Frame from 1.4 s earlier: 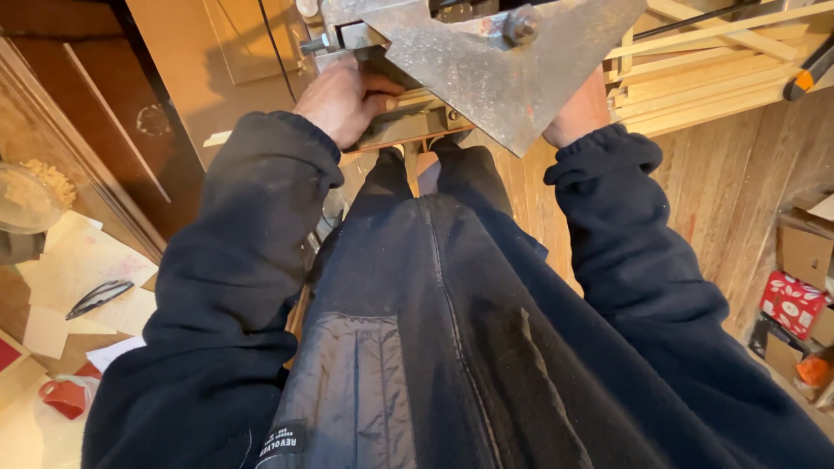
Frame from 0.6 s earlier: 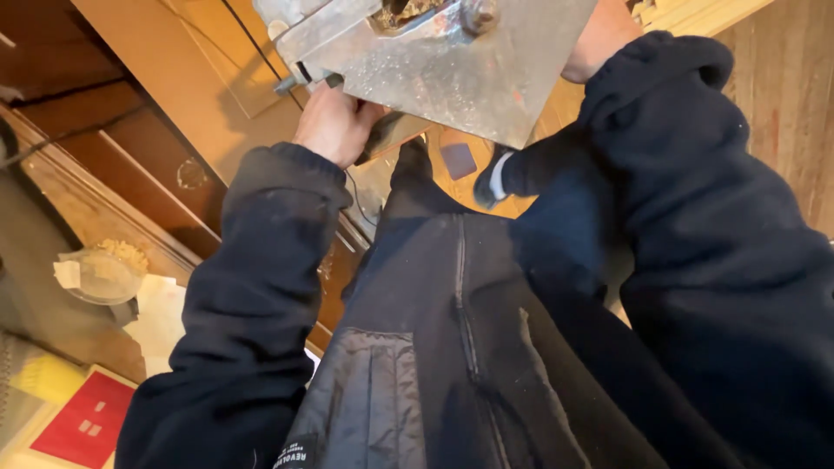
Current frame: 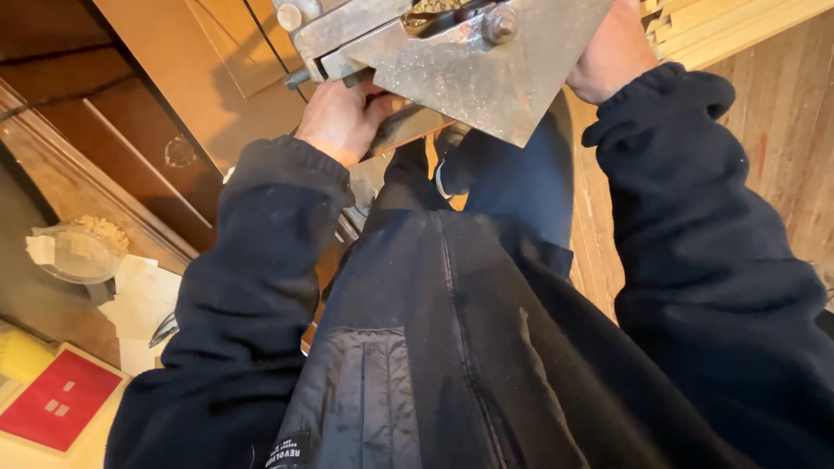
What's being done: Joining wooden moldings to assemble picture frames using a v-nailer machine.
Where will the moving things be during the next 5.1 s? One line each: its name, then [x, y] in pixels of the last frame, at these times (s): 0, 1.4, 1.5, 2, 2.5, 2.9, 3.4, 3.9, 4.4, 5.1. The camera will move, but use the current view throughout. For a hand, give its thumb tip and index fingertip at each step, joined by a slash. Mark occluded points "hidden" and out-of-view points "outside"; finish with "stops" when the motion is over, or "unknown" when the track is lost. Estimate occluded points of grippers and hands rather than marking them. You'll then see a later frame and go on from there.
short pale wooden molding: [391, 102] hidden hidden hidden [416, 99] [418, 101] [419, 95] [426, 104] [411, 91] [424, 94]
long pale wooden molding: hidden hidden hidden hidden [709, 5] outside outside outside outside outside
right hand: [540, 51]/[540, 27] [542, 52]/[549, 24] [545, 51]/[551, 22] [538, 52]/[552, 29] [543, 57]/[548, 34] [546, 60]/[546, 36] [543, 62]/[542, 40] [534, 52]/[543, 29] [538, 42]/[536, 13] [539, 45]/outside

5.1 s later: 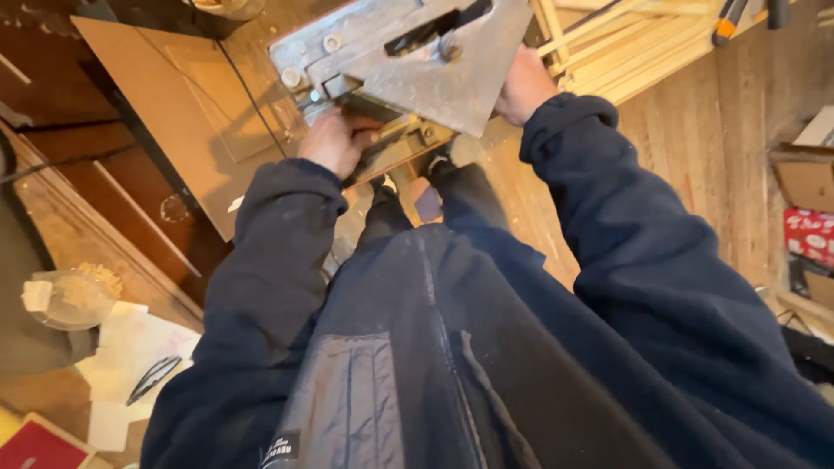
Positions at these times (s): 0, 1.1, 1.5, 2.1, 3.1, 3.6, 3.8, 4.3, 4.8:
short pale wooden molding: [384, 132] [376, 143] [351, 158] [346, 161] [351, 158] [346, 157] [343, 159] [334, 157] [333, 164]
long pale wooden molding: [599, 22] [636, 8] stops
small yellowish marking stick: hidden [582, 62] [469, 162] hidden hidden [430, 206] [403, 192] [401, 181] [404, 184]
left hand: [370, 135]/[375, 124] [375, 142]/[378, 132] [376, 143]/[380, 133] [377, 145]/[379, 134] [379, 145]/[380, 134] [380, 143]/[384, 138] [379, 144]/[383, 139] [380, 137]/[373, 129] [291, 188]/[285, 180]
right hand: [467, 87]/[463, 52] [551, 83]/[557, 77] [443, 150]/[434, 135] [435, 154]/[426, 144] [438, 162]/[423, 138] [411, 186]/[400, 142] [389, 175]/[378, 118] [389, 172]/[383, 129] [390, 173]/[378, 138]

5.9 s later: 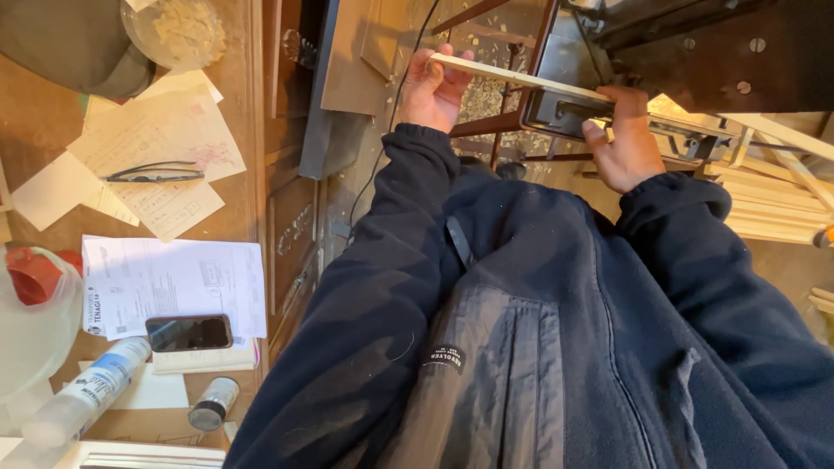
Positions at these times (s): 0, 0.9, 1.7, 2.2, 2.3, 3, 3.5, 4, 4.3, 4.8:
short pale wooden molding: [519, 78] [522, 75] [549, 81] [528, 71] [528, 69] [568, 80] [570, 82] [578, 78] [581, 82] [577, 85]
small yellowish marking stick: [609, 133] [602, 127] [604, 138] [595, 132] [586, 131] [583, 136] [585, 130] [598, 125] [599, 126] [605, 129]
left hand: [432, 68]/[429, 56] [435, 64]/[432, 54] [541, 30]/[558, 25] [589, 79]/[581, 75] [591, 78]/[584, 75] [560, 78]/[532, 64] [567, 77]/[529, 80] [576, 73]/[534, 82] [574, 75]/[538, 83] [567, 81]/[526, 85]
right hand: [589, 126]/[605, 90] [590, 130]/[608, 91] [595, 129]/[617, 87] [595, 122]/[619, 76] [589, 121]/[613, 78] [588, 121]/[610, 70] [583, 110]/[611, 73] [601, 103]/[620, 74] [600, 107]/[626, 74] [605, 107]/[628, 79]

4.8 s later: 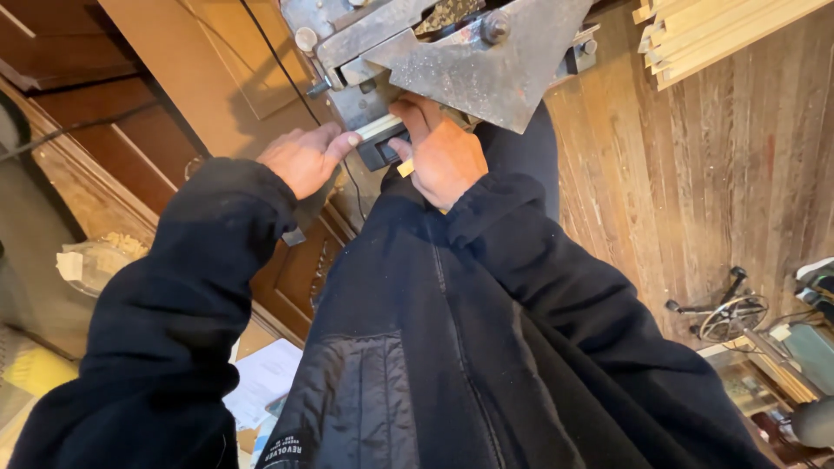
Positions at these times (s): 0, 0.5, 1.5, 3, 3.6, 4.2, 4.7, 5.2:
short pale wooden molding: [362, 134] [360, 134] [358, 138] [260, 199] [326, 230] [681, 190] [577, 146] [651, 165]
short pale wooden molding: hidden hidden hidden hidden hidden [718, 240] [790, 72] outside
small yellowish marking stick: [405, 168] [405, 168] [404, 171] [395, 177] [422, 236] [676, 239] [751, 122] outside
left hand: [353, 136]/[336, 145] [345, 141]/[334, 153] [349, 142]/[328, 161] [225, 219]/[279, 252] [303, 263]/[359, 276] [621, 249]/[615, 241] [573, 211]/[565, 197] [644, 226]/[625, 213]
right hand: [394, 146]/[396, 106] [395, 147]/[395, 107] [394, 151]/[393, 109] [404, 146]/[395, 121] [429, 214]/[422, 200] [652, 226]/[627, 217] [801, 55]/[776, 73] outside

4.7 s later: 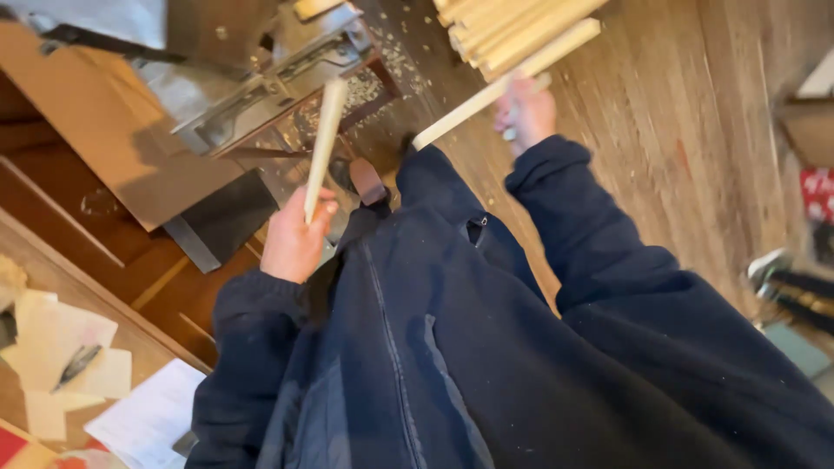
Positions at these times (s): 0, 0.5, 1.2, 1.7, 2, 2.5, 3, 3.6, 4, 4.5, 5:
short pale wooden molding: [323, 146] [384, 156] [425, 150] [409, 160] [431, 137] [458, 16] outside outside outside outside outside
short pale wooden molding: [506, 85] [566, 49] [572, 42] [572, 42] hidden hidden hidden hidden hidden hidden hidden
long pale wooden molding: [319, 5] [319, 5] [319, 5] [319, 5] outside outside outside outside outside outside outside
small yellowish marking stick: [511, 132] [582, 70] [431, 184] [457, 158] outside outside outside outside outside outside outside
left hand: [332, 204]/[331, 195] [389, 210]/[378, 202] [412, 204]/[401, 188] [382, 206]/[376, 198] [396, 186]/[389, 172] [424, 72]/[423, 48] [414, 30]/outside [392, 15]/outside [388, 14]/outside [390, 20]/outside [393, 31]/[384, 16]
right hand: [523, 75]/[513, 91] [580, 32]/[571, 38] [413, 201]/[404, 198] [438, 165]/[429, 167] outside outside outside outside outside outside outside

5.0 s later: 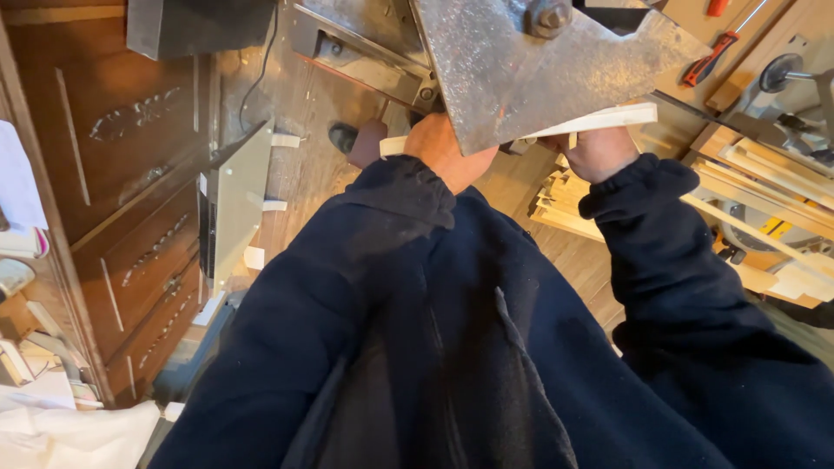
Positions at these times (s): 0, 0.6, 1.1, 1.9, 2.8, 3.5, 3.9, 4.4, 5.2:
short pale wooden molding: [554, 129] [391, 148] [394, 150] [513, 112] [506, 112] [503, 120] [504, 117] [508, 121] [513, 121]
long pale wooden molding: [736, 225] [739, 223] [793, 256] outside hidden hidden hidden hidden hidden
small yellowish marking stick: [572, 141] [575, 139] [587, 127] [569, 111] [571, 107] [572, 113] [572, 114] [574, 119] [580, 120]
left hand: [496, 127]/[501, 107] [498, 126]/[496, 115] [497, 124]/[495, 111] [481, 119]/[487, 96] [481, 114]/[479, 100] [482, 121]/[487, 100] [482, 121]/[484, 114] [481, 122]/[485, 106] [484, 118]/[486, 103]
right hand: [546, 138]/[539, 119] [564, 136]/[544, 124] [552, 132]/[537, 131] [535, 117]/[526, 114] [537, 111]/[521, 93] [540, 118]/[531, 118] [540, 118]/[521, 108] [543, 122]/[518, 107] [545, 126]/[519, 104]

